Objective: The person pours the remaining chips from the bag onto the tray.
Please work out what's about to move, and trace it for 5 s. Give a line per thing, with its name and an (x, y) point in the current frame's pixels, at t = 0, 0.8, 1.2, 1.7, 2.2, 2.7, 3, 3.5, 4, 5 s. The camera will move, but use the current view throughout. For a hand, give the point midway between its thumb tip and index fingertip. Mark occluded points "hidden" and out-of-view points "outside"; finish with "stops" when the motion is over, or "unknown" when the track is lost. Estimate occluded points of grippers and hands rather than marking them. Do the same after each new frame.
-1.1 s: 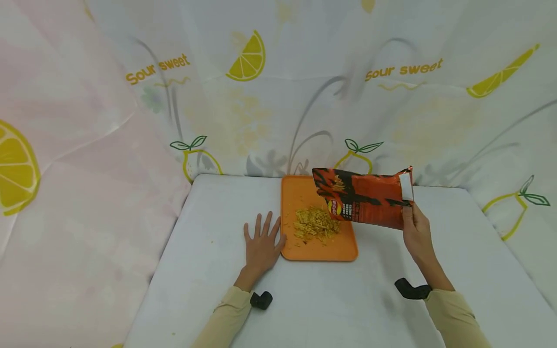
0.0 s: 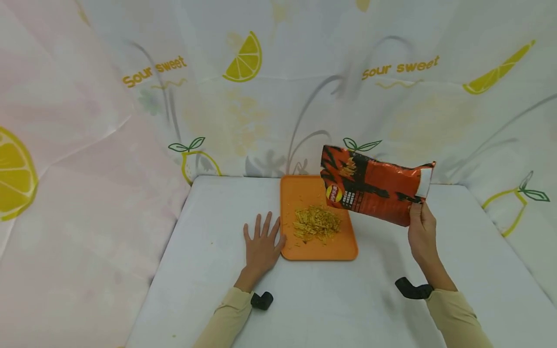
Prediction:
orange and black chip bag: (376, 186) (365, 194) (364, 196) (368, 190) (371, 188) (366, 197) (365, 198) (370, 192) (367, 197) (376, 198)

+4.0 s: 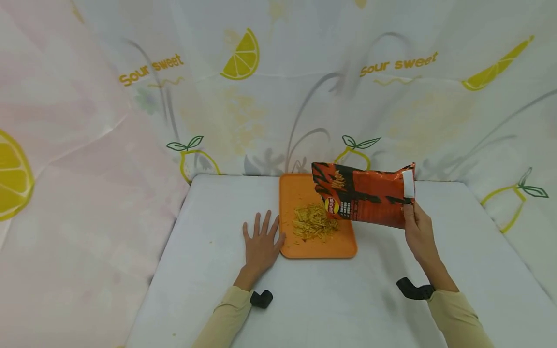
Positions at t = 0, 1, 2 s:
orange and black chip bag: (366, 195) (375, 195) (394, 205)
right hand: (397, 201) (402, 206) (411, 222)

